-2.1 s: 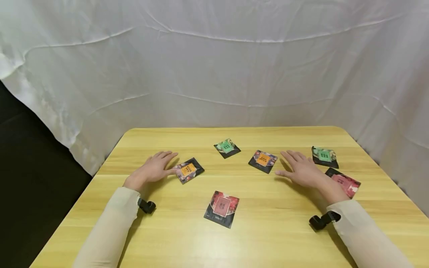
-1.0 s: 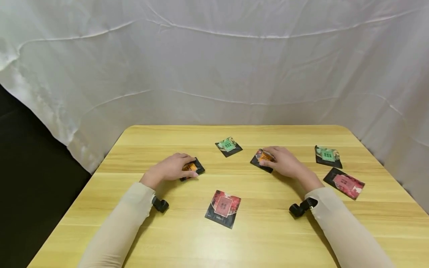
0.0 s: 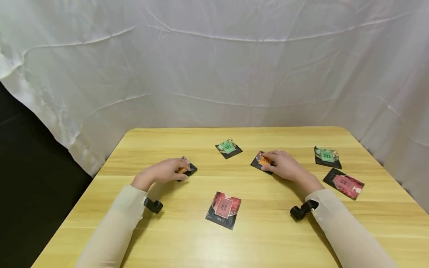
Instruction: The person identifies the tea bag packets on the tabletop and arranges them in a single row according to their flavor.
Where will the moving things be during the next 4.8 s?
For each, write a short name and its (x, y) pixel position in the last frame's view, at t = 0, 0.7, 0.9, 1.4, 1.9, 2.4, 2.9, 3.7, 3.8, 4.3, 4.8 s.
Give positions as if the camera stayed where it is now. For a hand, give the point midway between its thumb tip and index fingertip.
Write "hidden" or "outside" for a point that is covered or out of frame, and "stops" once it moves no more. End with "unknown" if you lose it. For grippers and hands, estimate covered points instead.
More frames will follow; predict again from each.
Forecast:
orange and black tea packet: (183, 169) (177, 169) (175, 169) (170, 171) stops
orange and black tea packet: (264, 162) (265, 162) (264, 162) (265, 161) (264, 161) (265, 161) (264, 161) (264, 162) (263, 162) (261, 164) (251, 168)
left hand: (191, 175) (186, 172) (182, 172) (177, 172) (172, 172) (174, 172) (174, 173) (176, 172) stops

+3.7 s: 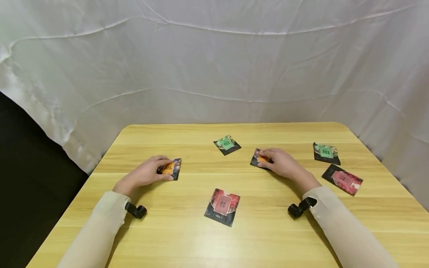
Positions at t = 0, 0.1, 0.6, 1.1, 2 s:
orange and black tea packet: (263, 159) (262, 159) (260, 161) (250, 165) (225, 169)
right hand: (260, 159) (259, 158) (256, 160) (245, 165) (220, 169)

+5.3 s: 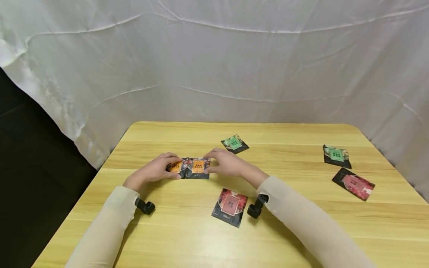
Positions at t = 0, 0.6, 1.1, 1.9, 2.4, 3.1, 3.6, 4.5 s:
red and black tea packet: (230, 207) (230, 207) (230, 207) (229, 208) (230, 207) (230, 207) (230, 204) (231, 195)
right hand: (205, 164) (219, 181) (221, 198) (222, 209) (226, 208) (227, 208) (227, 206) (228, 195)

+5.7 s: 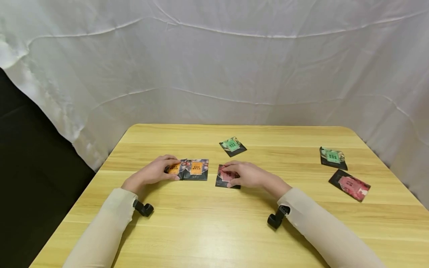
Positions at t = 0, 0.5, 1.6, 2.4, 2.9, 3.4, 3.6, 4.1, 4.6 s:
right hand: (225, 177) (221, 172) (223, 169) (247, 166) (272, 164) (303, 165) (313, 166) (332, 168) (338, 173)

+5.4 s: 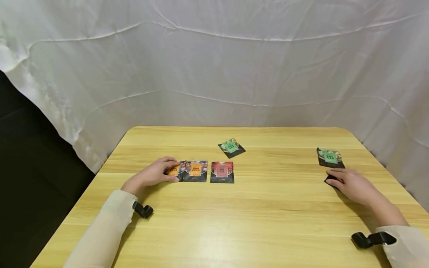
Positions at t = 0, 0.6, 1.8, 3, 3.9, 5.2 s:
red and black tea packet: (344, 183) (339, 180) (327, 178) (302, 177) (280, 176) (258, 172)
right hand: (327, 175) (332, 171) (320, 174) (294, 175) (273, 176) (251, 173)

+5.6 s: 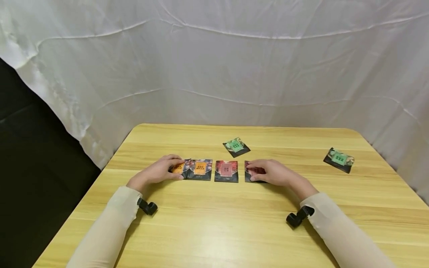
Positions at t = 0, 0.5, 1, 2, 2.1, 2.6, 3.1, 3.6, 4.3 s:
right hand: (249, 172) (244, 172) (243, 173) (243, 172) (242, 173) (243, 172) (242, 171) (242, 164) (238, 147)

